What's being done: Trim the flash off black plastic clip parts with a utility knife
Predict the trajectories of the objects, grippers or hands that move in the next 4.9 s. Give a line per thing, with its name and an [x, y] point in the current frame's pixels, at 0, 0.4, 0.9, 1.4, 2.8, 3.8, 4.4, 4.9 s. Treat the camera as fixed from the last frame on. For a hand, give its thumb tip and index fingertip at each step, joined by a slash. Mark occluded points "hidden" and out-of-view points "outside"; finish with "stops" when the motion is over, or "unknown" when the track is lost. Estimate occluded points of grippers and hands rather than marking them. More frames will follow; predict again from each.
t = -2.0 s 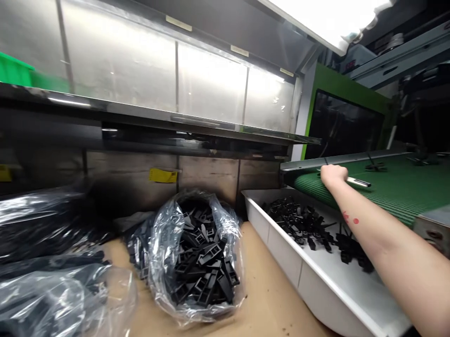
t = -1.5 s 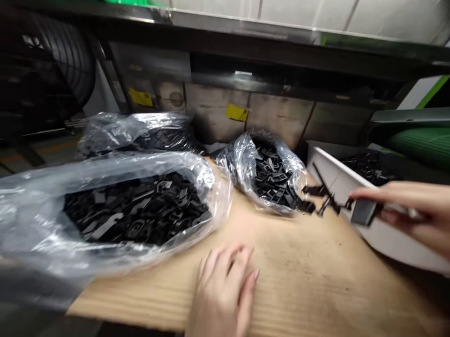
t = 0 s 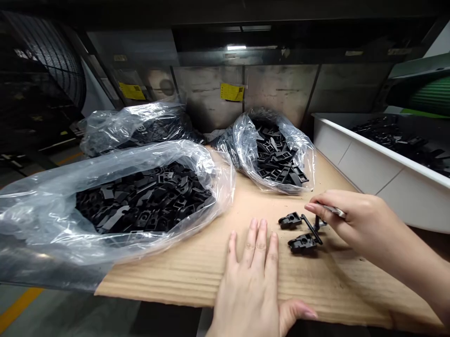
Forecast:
white-handled utility knife: [335, 212] [333, 219] [328, 230] [419, 240] [353, 293] hidden hidden [378, 295]
black plastic sprue with long stem: [315, 227] [318, 232] [325, 244] [333, 257] [396, 251] stops
black clip part with rounded end: [302, 243] [305, 250] [293, 254] [294, 254] [330, 274] [330, 278] [327, 274] [334, 276]
left hand: [309, 309]/[276, 236] [316, 321]/[277, 240] [315, 310]/[276, 239] [312, 302]/[277, 235] [336, 285]/[349, 279] [326, 285]/[343, 267] [337, 283]/[345, 266] [339, 286]/[350, 274]
right hand: [309, 207]/[318, 221] [316, 215]/[321, 230] [309, 228]/[306, 242] [364, 243]/[373, 262] [363, 306]/[334, 286] [347, 288]/outside [332, 257]/[346, 285] [391, 323]/[368, 284]

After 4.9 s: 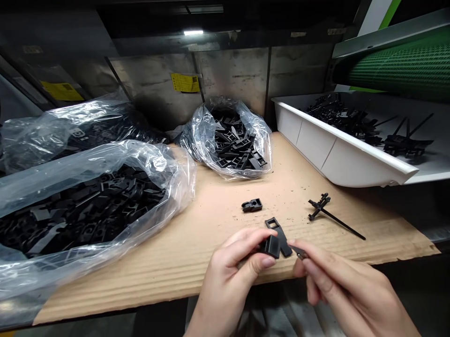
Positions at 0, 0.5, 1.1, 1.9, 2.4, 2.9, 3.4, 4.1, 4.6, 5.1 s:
white-handled utility knife: [300, 253] [284, 257] [316, 233] [309, 252] [324, 269] [333, 268] [301, 262] [297, 256] [295, 261] [293, 267]
black clip part with rounded end: [269, 246] [269, 249] [266, 250] [264, 246] [265, 246] [268, 250] [272, 249] [273, 251] [277, 259] [278, 260]
left hand: [274, 253]/[281, 242] [273, 259]/[282, 245] [259, 258]/[267, 239] [291, 252]/[277, 249] [291, 250]/[278, 247] [279, 251]/[282, 255] [273, 252]/[285, 244] [277, 256]/[289, 255] [276, 261]/[292, 259] [276, 263]/[295, 259]
right hand: [311, 272]/[289, 246] [296, 258]/[283, 262] [315, 232]/[300, 243] [286, 251]/[277, 245] [289, 270]/[281, 269] [306, 265]/[291, 253] [315, 271]/[294, 261] [307, 269]/[289, 256] [296, 268]/[314, 303] [298, 272]/[306, 302]

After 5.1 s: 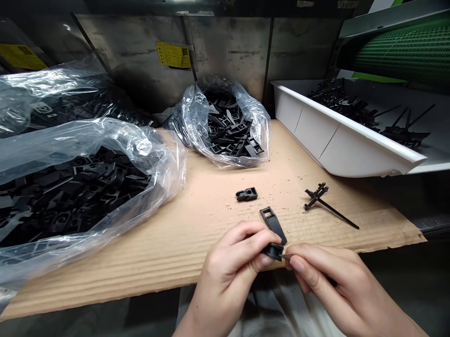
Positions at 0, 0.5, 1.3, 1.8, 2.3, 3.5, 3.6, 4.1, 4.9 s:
white-handled utility knife: [287, 257] [310, 283] [292, 250] [309, 248] [294, 254] [298, 251] [296, 251] [335, 262] [326, 258]
black clip part with rounded end: [273, 251] [276, 254] [273, 248] [277, 255] [281, 256] [274, 243] [275, 244] [280, 278] [279, 286]
left hand: [270, 253]/[291, 251] [273, 257]/[293, 255] [277, 251]/[288, 259] [277, 262]/[297, 256] [265, 259]/[292, 250] [267, 245]/[286, 239] [268, 243]/[285, 241] [277, 246]/[269, 280] [279, 250]/[269, 285]
right hand: [292, 262]/[299, 292] [305, 294]/[302, 329] [295, 259]/[284, 249] [308, 256]/[291, 248] [305, 257]/[309, 287] [304, 264]/[288, 243] [304, 263]/[289, 248] [306, 282]/[309, 295] [297, 279]/[308, 299]

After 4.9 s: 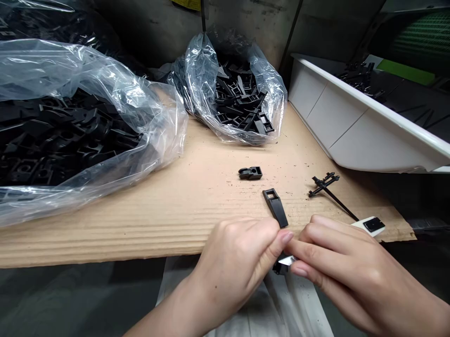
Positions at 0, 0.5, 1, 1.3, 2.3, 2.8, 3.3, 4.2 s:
white-handled utility knife: [330, 243] [355, 248] [354, 292] [330, 256] [337, 265] [304, 194] [286, 224] [295, 223]
black clip part with rounded end: [280, 266] [278, 260] [279, 238] [274, 240] [286, 243] [257, 217] [264, 219] [267, 227]
left hand: [284, 231]/[268, 264] [281, 225]/[267, 260] [277, 235]/[291, 226] [279, 243]/[288, 236] [278, 245]/[300, 241] [249, 193]/[261, 212] [258, 209]/[260, 217] [260, 214]/[266, 222]
right hand: [298, 260]/[304, 279] [296, 318]/[280, 280] [304, 263]/[294, 266] [292, 237]/[275, 240] [303, 236]/[293, 245] [308, 211]/[301, 194] [290, 230]/[278, 236] [300, 228]/[287, 242]

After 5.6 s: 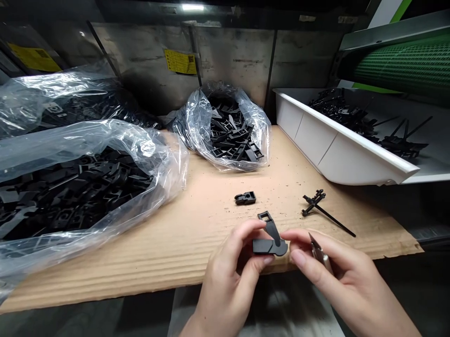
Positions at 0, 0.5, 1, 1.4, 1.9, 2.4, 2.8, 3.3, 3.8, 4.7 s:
white-handled utility knife: [320, 255] [327, 254] [334, 253] [339, 253] [356, 275] [319, 253] [305, 239] [331, 262] [329, 255] [310, 239]
black clip part with rounded end: [269, 247] [122, 189] hidden hidden hidden hidden hidden hidden hidden hidden
flat black clip lever with square hole: [269, 226] [269, 226] [273, 234] [269, 246] [267, 245] [256, 242] [259, 247] [262, 240] [264, 237] [248, 239]
left hand: [262, 252]/[265, 228] [142, 196]/[143, 177] [283, 238]/[274, 224] [267, 243]/[271, 221] [262, 248]/[273, 232] [257, 254]/[262, 235] [252, 254]/[261, 248] [260, 246]/[266, 229] [259, 244]/[266, 246] [248, 232]/[254, 239]

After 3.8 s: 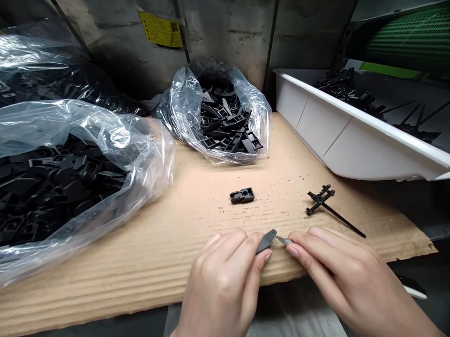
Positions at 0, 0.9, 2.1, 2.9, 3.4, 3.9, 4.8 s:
white-handled utility knife: [341, 263] [319, 246] [361, 272] [323, 296] [346, 248] [307, 260] [311, 247]
flat black clip lever with square hole: [265, 242] [246, 248] [256, 249] [282, 244] [262, 239] [259, 240] [261, 248]
left hand: [259, 252]/[267, 253] [246, 240]/[254, 248] [250, 236]/[250, 260] [281, 250]/[270, 223] [260, 228]/[273, 221] [264, 235]/[270, 236] [264, 243]/[270, 250]
right hand: [298, 253]/[289, 257] [314, 256]/[293, 230] [328, 270]/[293, 253] [298, 283]/[288, 280] [318, 263]/[298, 235] [307, 269]/[288, 243] [311, 259]/[295, 245]

